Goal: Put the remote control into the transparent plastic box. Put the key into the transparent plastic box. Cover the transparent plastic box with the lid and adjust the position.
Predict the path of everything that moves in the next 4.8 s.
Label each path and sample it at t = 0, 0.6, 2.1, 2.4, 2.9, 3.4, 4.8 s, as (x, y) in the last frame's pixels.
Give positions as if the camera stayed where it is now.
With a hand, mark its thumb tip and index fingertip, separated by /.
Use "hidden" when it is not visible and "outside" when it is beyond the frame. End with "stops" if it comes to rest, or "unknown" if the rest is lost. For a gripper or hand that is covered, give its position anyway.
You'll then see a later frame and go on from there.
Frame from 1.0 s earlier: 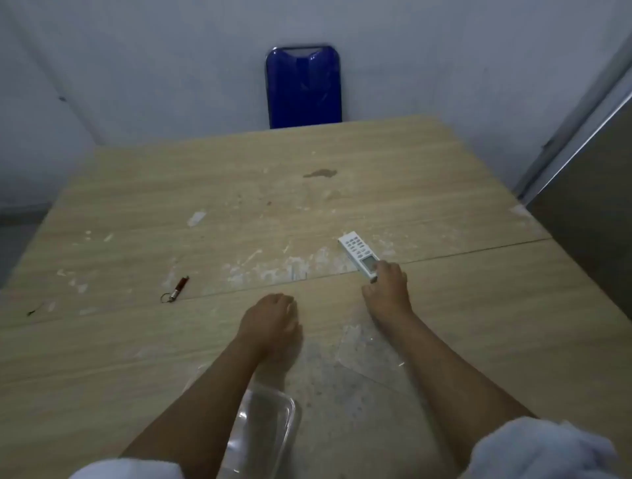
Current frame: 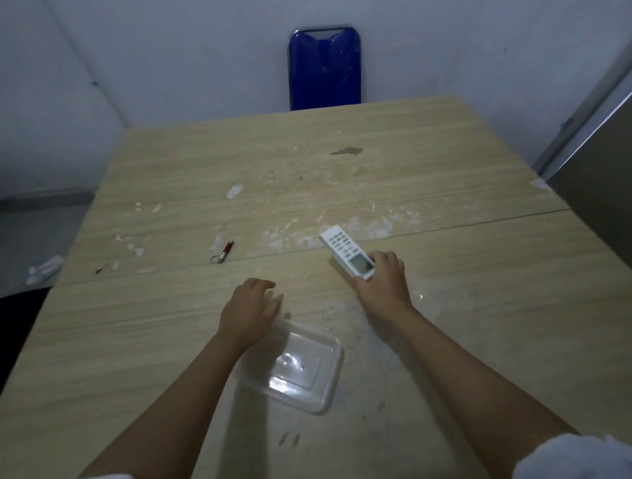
white remote control: (348, 253) (283, 355) (282, 368) stops
small red key with ring: (224, 253) (224, 253) (229, 249) (237, 256) (277, 311) (282, 347) hidden
transparent plastic lid: (434, 309) (434, 309) (434, 309) (434, 309) (434, 309) (434, 309) (392, 298)
left hand: (276, 295)/(272, 284) (233, 356)/(236, 345) (226, 263)/(229, 258) (231, 259)/(230, 258) (269, 318)/(279, 308) (269, 349)/(281, 344) (315, 304)/(317, 295)
right hand: (356, 275)/(367, 256) (300, 377)/(301, 347) (332, 328)/(334, 343) (330, 326)/(334, 342) (335, 329)/(330, 332) (334, 339)/(332, 334) (440, 319)/(434, 316)

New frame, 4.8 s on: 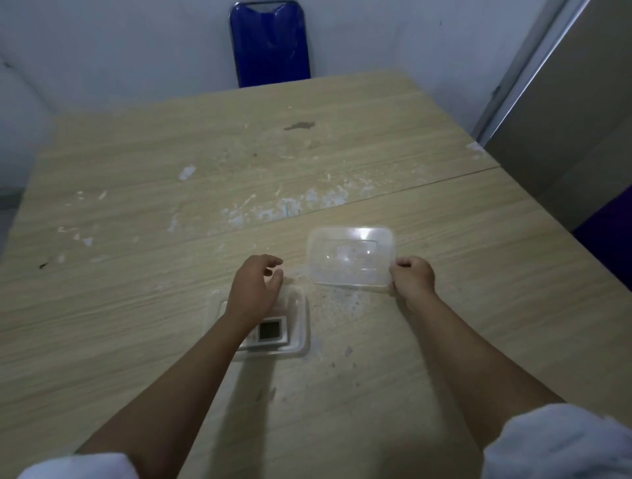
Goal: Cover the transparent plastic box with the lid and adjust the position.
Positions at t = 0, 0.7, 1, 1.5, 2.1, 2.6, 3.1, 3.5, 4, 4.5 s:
white remote control: (257, 333) (257, 333) (257, 333) (257, 333) (257, 333) (257, 333) (257, 333) (257, 333) (315, 301) (430, 245)
small red key with ring: hidden (250, 315) (250, 315) (250, 315) (250, 315) (250, 315) (250, 315) (250, 315) (309, 283) (427, 232)
transparent plastic box: (262, 323) (262, 323) (262, 323) (262, 323) (262, 323) (262, 323) (262, 323) (259, 324) (324, 295) (437, 242)
transparent plastic lid: (352, 257) (262, 305) (255, 319) (254, 320) (251, 319) (247, 321) (251, 322) (253, 322) (323, 292) (443, 236)
left hand: (278, 268)/(280, 260) (211, 304)/(212, 294) (201, 321)/(203, 308) (197, 329)/(202, 317) (250, 340)/(226, 285) (253, 353)/(236, 286) (241, 328)/(223, 283) (205, 320)/(208, 327) (272, 290)/(275, 275) (400, 238)/(390, 228)
right hand: (395, 269)/(390, 268) (320, 307)/(310, 298) (304, 319)/(305, 303) (309, 324)/(306, 302) (264, 317)/(285, 282) (249, 328)/(272, 283) (272, 310)/(284, 278) (301, 303)/(305, 296) (373, 291)/(366, 298) (487, 245)/(479, 251)

